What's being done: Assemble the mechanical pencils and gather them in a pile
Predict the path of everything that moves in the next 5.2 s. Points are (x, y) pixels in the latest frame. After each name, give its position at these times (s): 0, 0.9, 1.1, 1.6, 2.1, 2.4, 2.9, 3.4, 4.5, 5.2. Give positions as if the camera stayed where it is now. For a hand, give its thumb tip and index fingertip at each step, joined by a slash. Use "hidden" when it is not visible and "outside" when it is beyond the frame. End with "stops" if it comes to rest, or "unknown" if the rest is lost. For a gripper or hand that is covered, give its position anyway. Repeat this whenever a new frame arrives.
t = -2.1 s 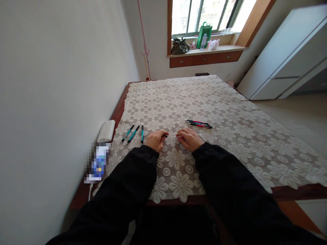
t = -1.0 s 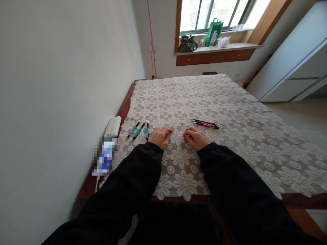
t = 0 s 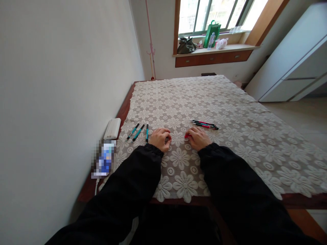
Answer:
red and black mechanical pencil: (187, 137) (183, 139) (187, 134) (187, 135) (186, 136) (186, 138) (187, 137) (189, 135) (181, 140) (182, 141)
left hand: (170, 141)/(171, 140) (170, 139)/(171, 138) (169, 140)/(172, 138) (177, 147)/(179, 144) (175, 145)/(176, 144) (168, 139)/(170, 136) (170, 139)/(171, 137) (175, 145)/(175, 145) (177, 140)/(176, 139) (180, 145)/(176, 138)
right hand: (190, 136)/(186, 136) (186, 139)/(181, 140) (188, 134)/(185, 135) (188, 136)/(185, 132) (187, 136)/(184, 137) (184, 138)/(181, 137) (185, 138)/(184, 139) (189, 136)/(186, 135) (180, 142)/(179, 141) (180, 142)/(176, 139)

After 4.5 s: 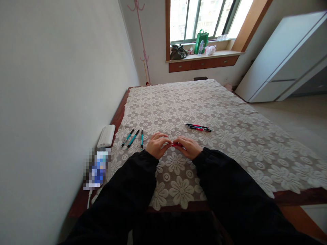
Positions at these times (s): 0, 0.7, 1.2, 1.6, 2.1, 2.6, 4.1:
red and black mechanical pencil: (175, 144) (177, 145) (185, 135) (186, 137) (185, 138) (183, 137) (176, 142)
left hand: (171, 144)/(171, 143) (175, 149)/(170, 142) (167, 143)/(169, 141) (165, 144)/(169, 141) (166, 145)/(166, 145) (161, 139)/(162, 139) (168, 143)/(169, 144)
right hand: (175, 146)/(173, 146) (175, 147)/(171, 144) (185, 131)/(186, 127) (184, 132)/(185, 129) (182, 135)/(182, 133) (181, 136)/(179, 137) (176, 143)/(173, 142)

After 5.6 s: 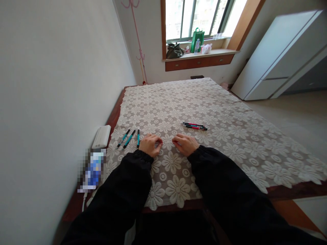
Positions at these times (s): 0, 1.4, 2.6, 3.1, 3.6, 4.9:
left hand: (161, 144)/(162, 144) (158, 141)/(160, 138) (128, 153)/(124, 145) (103, 164)/(88, 157) (103, 161)/(88, 155) (165, 141)/(166, 138)

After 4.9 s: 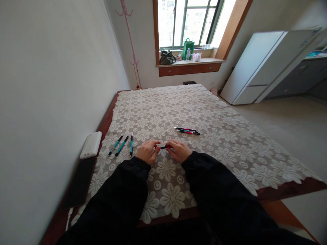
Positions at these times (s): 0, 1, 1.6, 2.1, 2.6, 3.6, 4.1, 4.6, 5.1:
left hand: (159, 147)/(160, 144) (159, 149)/(161, 148) (158, 149)/(161, 148) (157, 147)/(160, 146) (161, 149)/(161, 150) (158, 147)/(157, 152) (159, 147)/(158, 151) stops
right hand: (167, 148)/(165, 147) (166, 149)/(166, 150) (166, 151)/(166, 147) (166, 148)/(167, 148) (164, 150)/(165, 150) (162, 152)/(164, 147) (163, 150)/(165, 149) stops

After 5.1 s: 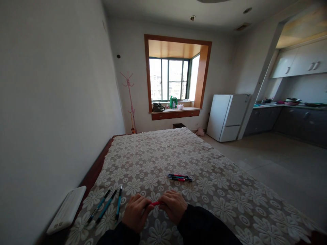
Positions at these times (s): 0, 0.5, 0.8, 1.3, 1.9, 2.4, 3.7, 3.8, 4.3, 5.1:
red and black mechanical pencil: (156, 203) (157, 194) (158, 194) (157, 195) (157, 197) (158, 194) (158, 191) (158, 190) (157, 194) (158, 196)
left hand: (152, 205)/(150, 207) (145, 196)/(145, 199) (147, 198)/(147, 205) (144, 196)/(144, 209) (147, 198)/(145, 206) (146, 198)/(146, 207) (146, 199)/(147, 201) (146, 199)/(147, 201) (145, 198)/(147, 207) (145, 199)/(146, 207)
right hand: (158, 207)/(159, 204) (161, 196)/(161, 196) (162, 195)/(160, 192) (165, 195)/(165, 192) (166, 192)/(170, 199) (167, 191)/(168, 194) (169, 183)/(167, 192) (169, 184)/(167, 191) (166, 190)/(163, 189) (166, 189)/(173, 199)

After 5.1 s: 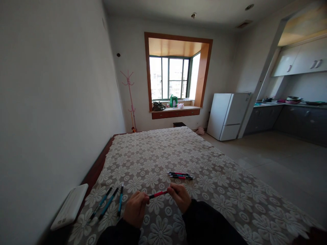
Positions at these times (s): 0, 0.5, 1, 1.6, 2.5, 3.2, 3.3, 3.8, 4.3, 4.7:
red and black mechanical pencil: (158, 194) (160, 191) (162, 193) (161, 189) (160, 196) (177, 177) stops
teal and black mechanical pencil: (121, 201) (121, 201) (121, 201) (121, 201) (121, 201) (121, 201) (121, 201) (121, 201) (120, 192) (125, 190)
left hand: (146, 197)/(147, 205) (152, 200)/(152, 200) (154, 205)/(153, 205) (150, 199)/(152, 196) (149, 199)/(154, 195) (138, 203)/(145, 194) (138, 204)/(145, 194) (136, 203)/(143, 192) (129, 201)/(133, 192) (128, 202)/(138, 192)
right hand: (167, 187)/(174, 196) (168, 184)/(166, 181) (168, 184)/(174, 184) (169, 181)/(170, 182) (164, 194)/(161, 196) (183, 179)/(179, 178) (183, 178)/(180, 177) (183, 179)/(180, 178) (181, 179)/(179, 179) (178, 179)/(176, 178)

